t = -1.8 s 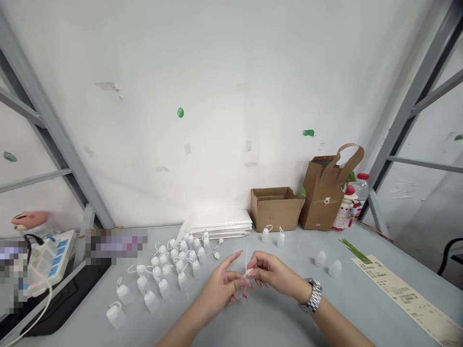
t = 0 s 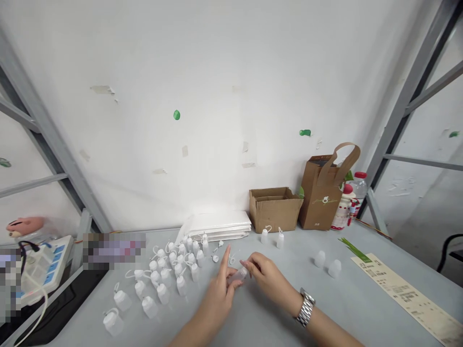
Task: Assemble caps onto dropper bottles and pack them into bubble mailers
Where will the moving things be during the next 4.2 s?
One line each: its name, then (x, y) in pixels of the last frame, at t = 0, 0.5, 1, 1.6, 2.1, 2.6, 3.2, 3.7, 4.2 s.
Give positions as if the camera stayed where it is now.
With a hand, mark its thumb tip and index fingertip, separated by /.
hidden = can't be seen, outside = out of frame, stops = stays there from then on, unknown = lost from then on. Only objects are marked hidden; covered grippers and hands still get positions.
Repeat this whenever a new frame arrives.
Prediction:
translucent dropper bottle: (241, 275) (240, 273) (238, 269) (237, 265) (239, 269) stops
left hand: (236, 278)/(227, 246) (242, 285)/(228, 246) (241, 266)/(226, 247) (239, 269)/(233, 252) (240, 271)/(234, 252) (240, 272)/(234, 252) (241, 274)/(234, 253) (239, 273)/(233, 252) (238, 273)/(231, 250)
right hand: (243, 259)/(247, 273) (240, 269)/(241, 268) (243, 268)/(241, 274) (255, 250)/(253, 256) (256, 247)/(249, 254) (252, 250)/(246, 260) (251, 253)/(246, 263) (250, 252)/(245, 261) (246, 256)/(242, 259)

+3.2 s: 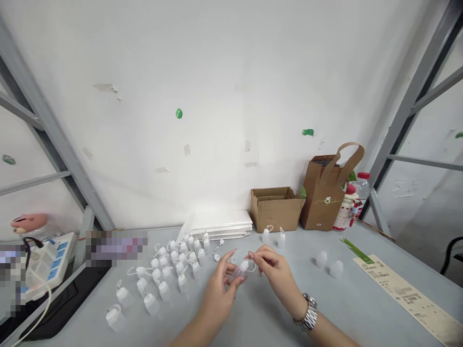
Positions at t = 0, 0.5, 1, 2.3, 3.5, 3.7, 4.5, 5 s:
translucent dropper bottle: (242, 270) (241, 267) (240, 268) (294, 242) stops
white dropper cap: (245, 264) (244, 261) (243, 263) hidden (295, 238) stops
translucent dropper bottle: (322, 259) (322, 259) (322, 259) hidden (251, 262) (246, 263) (239, 275) (242, 270)
left hand: (242, 273)/(236, 252) (240, 272)/(235, 251) (239, 272)/(232, 249) (234, 275)/(236, 261) (228, 269)/(232, 258) (231, 267)/(234, 262) (234, 259)/(234, 259) (234, 260)/(232, 251)
right hand: (252, 252)/(247, 262) (251, 252)/(246, 260) (247, 256)/(244, 258) (294, 234)/(294, 235) (250, 260)/(250, 264) (245, 263)/(244, 262) (237, 282)/(241, 291) (238, 276)/(242, 284)

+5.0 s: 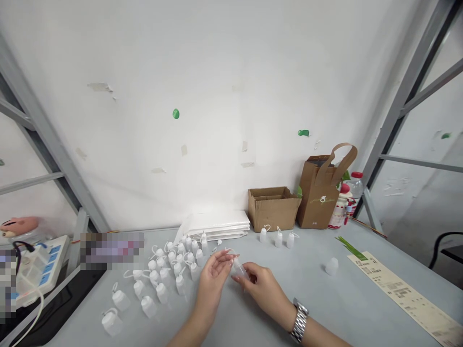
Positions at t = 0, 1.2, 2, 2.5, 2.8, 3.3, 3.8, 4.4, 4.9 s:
translucent dropper bottle: (239, 270) (241, 269) (239, 271) (239, 272) (239, 274) (238, 276) (237, 273) (238, 272) (241, 281)
thin white cap tether: (231, 254) (228, 259) (227, 260) (226, 257) (229, 255) (227, 266) (229, 263) (225, 259) (229, 258)
left hand: (232, 260)/(230, 251) (236, 264)/(243, 257) (232, 267)/(241, 258) (230, 264)/(239, 257) (234, 268)/(242, 257) (233, 272)/(242, 260) (231, 265)/(240, 264) (230, 266)/(240, 261) (234, 271)/(237, 256)
right hand: (236, 276)/(240, 284) (242, 273)/(244, 277) (244, 273)/(242, 276) (238, 278)/(235, 280) (241, 282)/(240, 283) (236, 283)/(241, 288) (233, 279)/(240, 285) (237, 277)/(243, 288) (242, 281)/(235, 293)

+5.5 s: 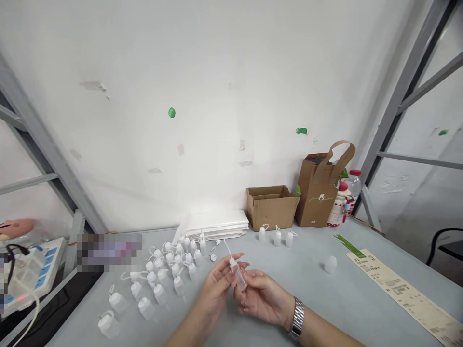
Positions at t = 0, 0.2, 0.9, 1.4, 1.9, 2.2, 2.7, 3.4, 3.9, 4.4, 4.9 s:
translucent dropper bottle: (239, 277) (232, 270) (242, 282) (233, 273) (235, 271) (234, 277) (232, 274) stops
white dropper cap: (218, 242) (218, 242) hidden hidden (237, 264) (236, 270) (238, 269) (238, 269) (237, 267) stops
thin white cap tether: (229, 251) (220, 252) hidden hidden hidden hidden hidden hidden (241, 257) (240, 256) hidden
left hand: (234, 263)/(241, 254) (236, 263)/(232, 258) (248, 286)/(236, 279) (243, 273)/(229, 278) (242, 276)/(230, 277) (243, 278)/(228, 269) (233, 277)/(223, 250) (229, 277)/(235, 262) (229, 275)/(228, 257) (228, 275)/(226, 254) (229, 273)/(225, 252)
right hand: (245, 271)/(238, 284) (239, 269)/(235, 284) (222, 246)/(214, 247) (243, 246)/(239, 252) (238, 254)/(239, 260) (237, 261)/(235, 259) (238, 270)/(239, 271) (243, 268)/(240, 273) (240, 267)/(239, 271) stops

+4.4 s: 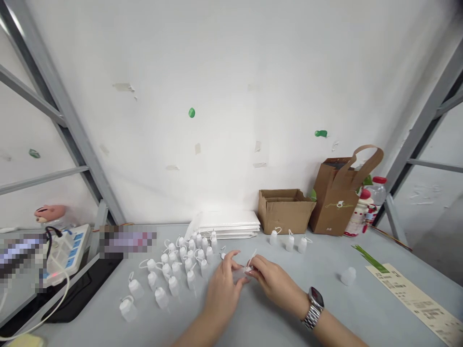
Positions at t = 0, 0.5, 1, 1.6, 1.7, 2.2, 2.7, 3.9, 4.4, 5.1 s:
translucent dropper bottle: (242, 273) (242, 272) (244, 273) (245, 271) (245, 271) (246, 271) (245, 272) (246, 274) (244, 276) (320, 255)
white dropper cap: (248, 269) (247, 267) (249, 269) (248, 267) (248, 267) (248, 267) (248, 268) (248, 270) (246, 272) (320, 248)
thin white cap tether: (252, 257) hidden hidden (253, 257) (254, 256) (254, 257) (253, 261) (251, 263) (250, 268) hidden
left hand: (239, 275)/(238, 254) (240, 273)/(237, 252) (239, 275)/(238, 253) (244, 272)/(234, 250) (245, 273)/(235, 250) (246, 275)/(236, 252) (246, 276)/(236, 253) (246, 276)/(237, 255) (245, 278)/(238, 256) (247, 276)/(251, 275)
right hand: (251, 269)/(250, 276) (249, 267)/(250, 274) (247, 265)/(253, 280) (256, 250)/(258, 258) (256, 251)/(259, 261) (255, 253)/(255, 265) (253, 254)/(255, 265) (253, 255)/(257, 268) (250, 259)/(254, 273) (319, 238)/(320, 249)

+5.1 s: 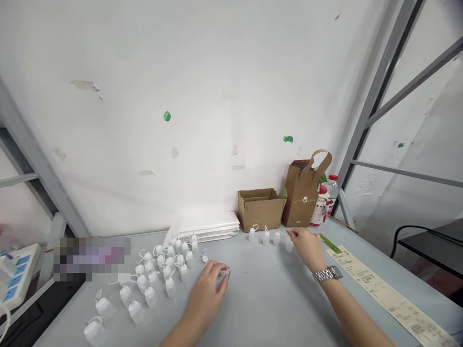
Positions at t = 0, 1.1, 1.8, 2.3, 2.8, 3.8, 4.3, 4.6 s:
translucent dropper bottle: hidden (245, 274) (233, 270) (233, 266) (231, 264) (229, 264) (226, 269) (228, 269)
thin white cap tether: (205, 251) (205, 251) (212, 258) (218, 262) (222, 262) (221, 267) (231, 262) (225, 262)
left hand: (227, 274)/(231, 272) (215, 272)/(221, 261) (213, 261)/(213, 250) (215, 262)/(218, 264) (220, 258)/(221, 256) (222, 259)/(228, 256) (222, 265)/(230, 260) (223, 265)/(231, 258)
right hand: (290, 230)/(290, 240) (248, 278)/(240, 273) (234, 276)/(228, 271) (232, 271)/(227, 264) (228, 271)/(230, 277) (225, 273)/(228, 278) (220, 276)/(223, 288) (221, 276)/(222, 280)

